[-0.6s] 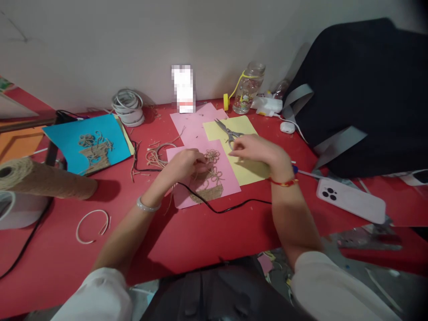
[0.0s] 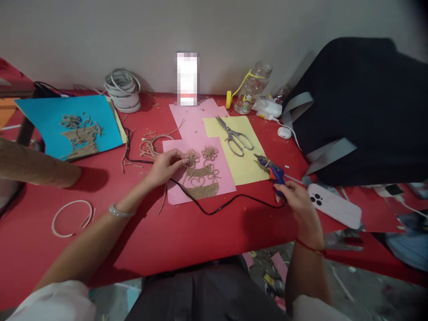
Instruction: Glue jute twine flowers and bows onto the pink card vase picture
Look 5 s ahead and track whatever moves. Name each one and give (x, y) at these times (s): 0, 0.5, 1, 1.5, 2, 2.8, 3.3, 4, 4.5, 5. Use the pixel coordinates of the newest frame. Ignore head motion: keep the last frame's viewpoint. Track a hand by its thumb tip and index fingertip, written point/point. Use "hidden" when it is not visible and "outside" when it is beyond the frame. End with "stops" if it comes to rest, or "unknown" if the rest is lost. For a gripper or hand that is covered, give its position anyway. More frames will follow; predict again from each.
blue hot glue gun: (275, 172) (245, 170) (236, 179) (231, 180) (229, 178) (224, 176) (223, 176) (224, 180) (228, 181) (232, 182)
right hand: (273, 182)/(278, 189) (236, 188)/(235, 185) (238, 185)/(229, 195) (232, 186)/(226, 199) (230, 186)/(227, 200) (224, 183)/(224, 199) (223, 183)/(224, 200) (224, 187)/(227, 205) (226, 188)/(229, 207) (229, 189)/(231, 207)

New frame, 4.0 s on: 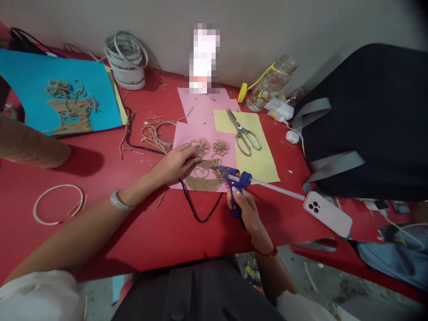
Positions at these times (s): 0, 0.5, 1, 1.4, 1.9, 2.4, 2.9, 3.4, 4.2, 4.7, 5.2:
blue hot glue gun: (236, 179) (239, 181) (243, 182) (244, 183) (243, 182) (248, 183) (277, 179) (276, 180) stops
short piece of jute twine: (199, 153) (199, 153) (200, 154) (199, 154) (199, 153) (198, 153) (197, 153) (207, 151) (221, 163) stops
left hand: (200, 159)/(198, 160) (200, 159)/(197, 160) (199, 159)/(197, 160) (198, 158)/(197, 160) (199, 159)/(197, 161) (199, 158)/(196, 160) (199, 157)/(196, 158) (205, 154)/(208, 157) (217, 166)/(212, 162) stops
right hand: (233, 187)/(232, 205) (236, 188)/(234, 207) (238, 189)/(236, 207) (240, 190)/(236, 206) (240, 191)/(234, 205) (245, 192)/(237, 204) (280, 186)/(264, 190) (290, 173)/(280, 182) (221, 163)/(229, 172) stops

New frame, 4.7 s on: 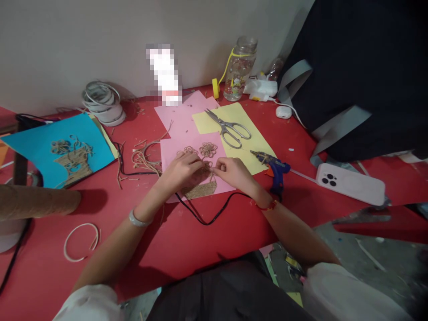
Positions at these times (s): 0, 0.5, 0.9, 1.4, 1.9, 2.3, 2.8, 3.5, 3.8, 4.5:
short piece of jute twine: (211, 166) (209, 166) (207, 163) (201, 163) (201, 164) (201, 164) (200, 163) (200, 163) (201, 162) (203, 166)
left hand: (207, 171)/(205, 166) (206, 170)/(205, 166) (203, 165)/(202, 165) (201, 166)/(201, 164) (200, 166)/(201, 164) (200, 163)/(200, 163) (200, 163)/(200, 161) (201, 160)/(201, 159) (200, 161)/(200, 160) (198, 169)/(203, 168)
right hand: (210, 168)/(219, 173) (211, 166)/(219, 172) (209, 162)/(213, 167) (198, 174)/(202, 169) (202, 172)/(201, 173) (198, 172)/(199, 170) (199, 171)/(197, 166) (199, 169)/(196, 166) (200, 168)/(197, 169) (205, 167)/(207, 169)

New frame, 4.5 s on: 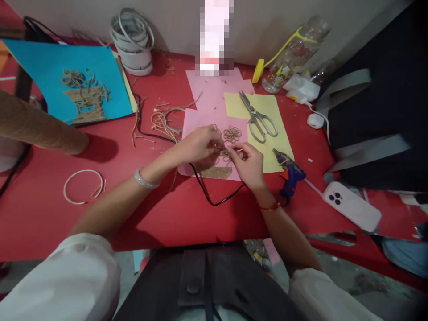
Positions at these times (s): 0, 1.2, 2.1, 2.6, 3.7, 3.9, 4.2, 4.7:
right hand: (228, 149)/(227, 151) (230, 153)/(236, 156) (228, 150)/(225, 151) (228, 154)/(225, 154) (227, 154)/(227, 156) (232, 152)/(231, 154) (232, 154)/(233, 156) (234, 156)/(229, 154)

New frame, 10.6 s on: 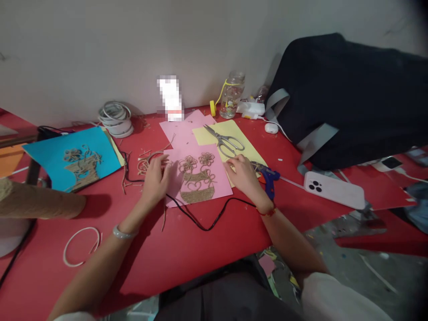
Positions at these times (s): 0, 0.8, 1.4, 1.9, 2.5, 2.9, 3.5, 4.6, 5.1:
pink card with twine vase picture: (197, 175) (200, 158) (180, 143) (191, 147) (194, 148) (194, 148) (201, 145) (201, 161) (201, 161)
short piece of jute twine: (206, 174) (211, 161) (195, 144) (207, 150) (208, 151) (208, 150) (213, 148) (210, 161) (210, 161)
left hand: (173, 166)/(172, 159) (173, 164)/(172, 157) (175, 170)/(174, 161) (180, 174)/(180, 165) (182, 176)/(183, 166) (182, 175)/(184, 165) (172, 167)/(171, 156) (195, 197)/(196, 215) (195, 192)/(197, 209)
right hand: (224, 163)/(224, 165) (226, 158)/(230, 151) (231, 150)/(235, 147) (217, 163)/(219, 160) (217, 163)/(220, 163) (217, 163)/(220, 162) (222, 160)/(223, 159) (197, 199)/(197, 202) (202, 197)/(190, 189)

